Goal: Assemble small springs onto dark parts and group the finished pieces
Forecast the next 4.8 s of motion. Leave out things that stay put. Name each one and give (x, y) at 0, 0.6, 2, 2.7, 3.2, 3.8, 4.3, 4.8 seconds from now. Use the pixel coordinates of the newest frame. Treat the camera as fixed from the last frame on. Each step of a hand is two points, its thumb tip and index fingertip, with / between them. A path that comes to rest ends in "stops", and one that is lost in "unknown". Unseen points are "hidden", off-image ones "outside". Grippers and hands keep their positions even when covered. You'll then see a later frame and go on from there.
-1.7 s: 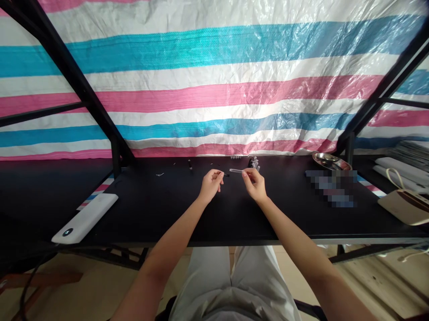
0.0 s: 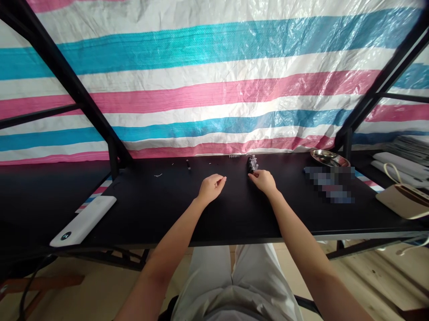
left hand: (225, 179)/(224, 186) (225, 179)/(223, 186) (226, 180)/(223, 188) (226, 181)/(224, 188) (226, 180)/(224, 188) (224, 179)/(222, 185) (191, 170)/(191, 168) (197, 173)/(193, 164)

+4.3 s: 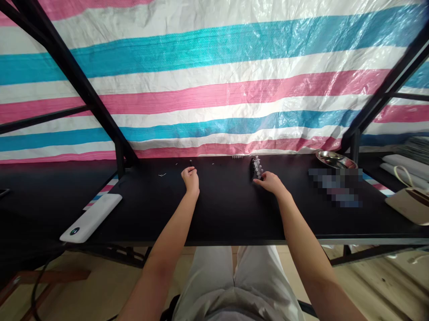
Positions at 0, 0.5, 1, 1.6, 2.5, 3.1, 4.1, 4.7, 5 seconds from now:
small dark rod-shaped part: hidden hidden hidden (197, 161) (230, 169) (231, 176) stops
left hand: (194, 170)/(195, 168) (200, 173)/(197, 164) (199, 172)/(195, 164) (202, 171)/(201, 161) (235, 186)/(239, 173) (228, 177)/(227, 175) (229, 177)/(227, 176) (227, 175)/(225, 175) (226, 174)/(224, 174)
right hand: (255, 180)/(262, 177) (257, 182)/(265, 179) (263, 167)/(268, 177) (248, 172)/(248, 175) (239, 175)/(238, 179) (239, 178)/(237, 175) (239, 178)/(238, 178) (240, 177)/(239, 174) (239, 178)/(238, 173)

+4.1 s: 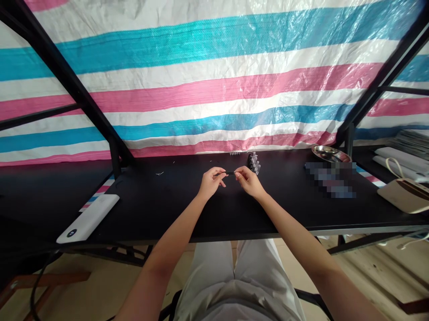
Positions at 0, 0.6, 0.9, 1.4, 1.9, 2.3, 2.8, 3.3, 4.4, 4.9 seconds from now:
small dark rod-shaped part: (229, 173) (228, 172) (226, 171) (227, 173) (220, 170) (245, 173) stops
small clear tube-like sleeve: (234, 173) (234, 171) (233, 171) (233, 174) (256, 161) (263, 170) (256, 176) stops
left hand: (227, 174)/(224, 172) (225, 172)/(223, 171) (223, 171)/(222, 170) (225, 173)/(224, 172) (222, 172)/(219, 171) (247, 176)/(246, 174) (252, 178)/(250, 176) (253, 181)/(247, 177) (250, 181)/(253, 171) (246, 175)/(249, 173)
right hand: (237, 174)/(236, 174) (238, 173)/(237, 171) (237, 174)/(235, 170) (235, 176)/(233, 175) (255, 164)/(255, 161) (262, 171)/(264, 172) (257, 177)/(258, 178) stops

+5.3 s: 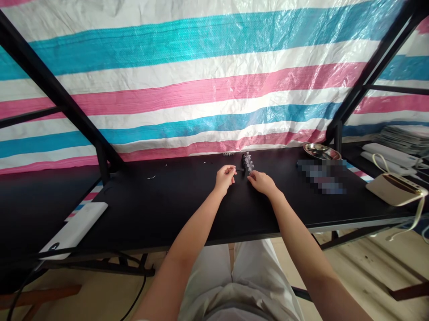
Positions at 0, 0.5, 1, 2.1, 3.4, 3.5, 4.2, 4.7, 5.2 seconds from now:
small dark rod-shaped part: (240, 170) (238, 169) (236, 171) (239, 174) (235, 174) (234, 174) (177, 161) (174, 164) (174, 165)
left hand: (235, 169)/(235, 168) (236, 168)/(235, 167) (234, 166)/(233, 168) (240, 170)/(239, 170) (242, 175)/(241, 174) (241, 175)/(240, 174) (184, 166)/(181, 168) (179, 170)/(177, 171) (180, 170)/(177, 172)
right hand: (249, 178)/(251, 179) (243, 176)/(245, 180) (241, 179)/(244, 183) (240, 179)/(240, 176) (242, 179)/(238, 170) stops

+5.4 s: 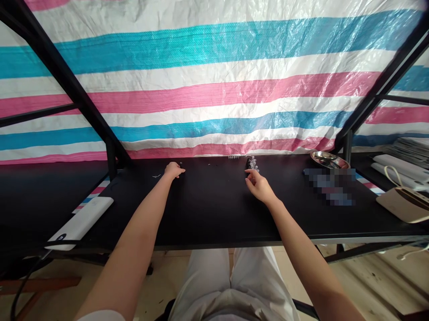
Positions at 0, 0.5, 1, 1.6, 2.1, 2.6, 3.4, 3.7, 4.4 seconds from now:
small clear tube-like sleeve: (256, 172) (256, 172) (256, 172) (256, 172) (256, 172) (256, 172) (256, 174) (256, 174) (240, 176)
small dark rod-shaped part: (186, 164) (204, 162) (215, 158) (185, 167) stops
left hand: (185, 171)/(181, 170) (190, 168)/(197, 157) (210, 159)/(212, 161) (188, 171)/(185, 173) (187, 172)/(185, 174) (187, 173)/(184, 172) (248, 180)/(250, 171) (245, 179)/(245, 176) (221, 174)/(219, 174)
right hand: (248, 180)/(245, 172) (248, 179)/(246, 172) (248, 177)/(245, 170) (246, 180)/(243, 174) (248, 179)/(245, 173) (257, 172)/(260, 168) (256, 176)/(259, 175) (255, 175)/(258, 176) (242, 182)/(240, 180)

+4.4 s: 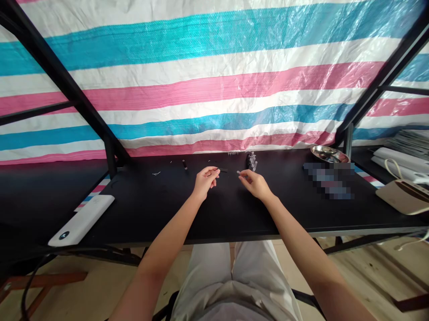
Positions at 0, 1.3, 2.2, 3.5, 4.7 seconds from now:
small dark rod-shaped part: (223, 170) (230, 176) (231, 178) (210, 161) (190, 165)
left hand: (220, 170)/(218, 170) (227, 180)/(225, 177) (228, 180)/(226, 179) (187, 167)/(188, 170) (178, 169)/(177, 170)
right hand: (241, 178)/(240, 175) (242, 177)/(238, 168) (236, 184)/(233, 168) (209, 166)/(210, 166) (190, 170)/(192, 169)

